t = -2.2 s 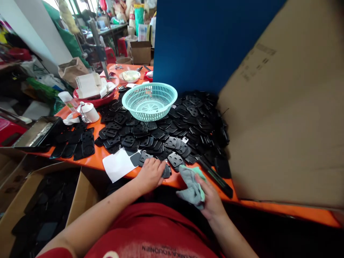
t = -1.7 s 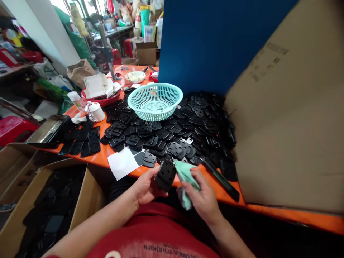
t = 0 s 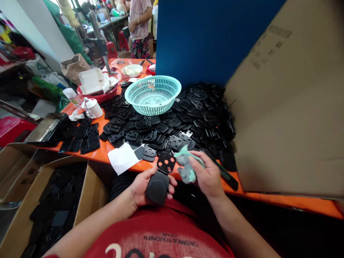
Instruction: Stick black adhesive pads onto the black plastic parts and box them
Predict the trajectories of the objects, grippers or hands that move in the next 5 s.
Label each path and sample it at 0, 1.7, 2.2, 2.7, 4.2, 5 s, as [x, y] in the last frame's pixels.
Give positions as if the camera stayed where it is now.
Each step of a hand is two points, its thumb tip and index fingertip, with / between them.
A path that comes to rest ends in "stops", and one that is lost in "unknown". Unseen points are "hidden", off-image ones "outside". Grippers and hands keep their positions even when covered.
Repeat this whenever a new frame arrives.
green-grey cloth: [187, 164] hidden hidden [187, 173] [183, 183] [190, 205]
black hinged plastic part: [160, 181] [93, 133] [96, 136] stops
left hand: [157, 164]/[174, 183] [99, 137]/[93, 131] [99, 130]/[90, 127] [121, 142]/[112, 133] [158, 178]/[156, 171] [166, 189]/[163, 181]

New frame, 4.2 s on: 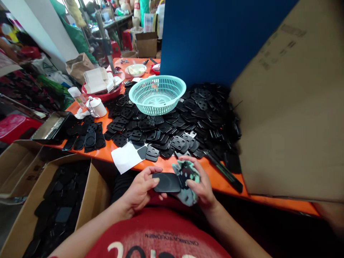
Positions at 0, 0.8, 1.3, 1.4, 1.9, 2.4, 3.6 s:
green-grey cloth: [187, 183] [194, 207] [191, 201] [206, 185] [218, 186] [197, 192] [210, 185]
black hinged plastic part: [172, 181] [176, 180] [175, 186] [170, 180] [157, 177] [165, 175] [170, 174]
black and green utility knife: [226, 173] [226, 173] [226, 173] [226, 173] [220, 173] [201, 188] [218, 170]
left hand: [161, 178]/[159, 171] [169, 189]/[166, 181] [181, 198]/[179, 177] [181, 190]/[175, 180] [168, 179]/[172, 173] [164, 182]/[163, 172] [172, 185]/[169, 169]
right hand: [186, 178]/[182, 161] [185, 197]/[176, 177] [182, 180]/[185, 184] [201, 172]/[205, 177] [216, 171]/[220, 167] [196, 184]/[191, 170] [216, 167]/[214, 157]

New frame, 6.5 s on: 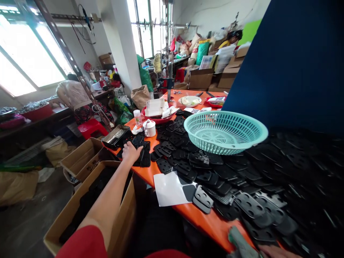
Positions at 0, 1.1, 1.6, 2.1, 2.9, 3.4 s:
left hand: [141, 147]/[131, 144] [147, 155]/[139, 145] [141, 150]/[129, 145] stops

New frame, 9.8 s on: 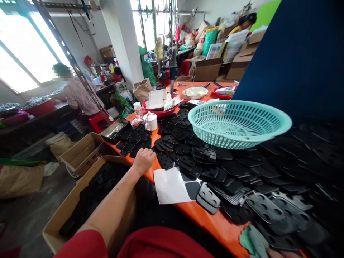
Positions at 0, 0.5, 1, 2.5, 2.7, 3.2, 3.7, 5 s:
black hinged plastic part: hidden hidden [187, 185] [247, 237] [244, 235] [222, 230] [224, 237] outside
left hand: [153, 156]/[154, 158] [154, 157]/[155, 158] [175, 189]/[179, 187] [219, 231]/[218, 216] [227, 245]/[233, 211] [250, 254]/[237, 235] [246, 239]/[245, 235] outside/[239, 245]

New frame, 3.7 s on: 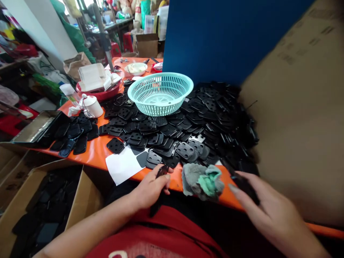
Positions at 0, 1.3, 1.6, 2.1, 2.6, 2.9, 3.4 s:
green-grey cloth: [202, 181] [202, 181] [202, 181] [208, 175] [228, 168] [229, 173] [229, 173]
black hinged plastic part: [160, 183] [169, 191] [185, 212] [168, 187] [157, 193] [162, 187] [157, 185]
black and green utility knife: [243, 186] [191, 207] [202, 199] [222, 180] [228, 183] [256, 184] [256, 205]
left hand: [170, 176]/[172, 173] [163, 195]/[170, 182] [175, 209]/[184, 200] [179, 194]/[179, 188] [157, 187]/[175, 195] [163, 184]/[170, 184] [158, 171]/[167, 183]
right hand: [231, 188]/[229, 175] [187, 213]/[186, 212] [194, 198]/[195, 197] [214, 180]/[217, 174] [215, 184]/[212, 170] [238, 180]/[248, 168] [241, 205]/[237, 193]

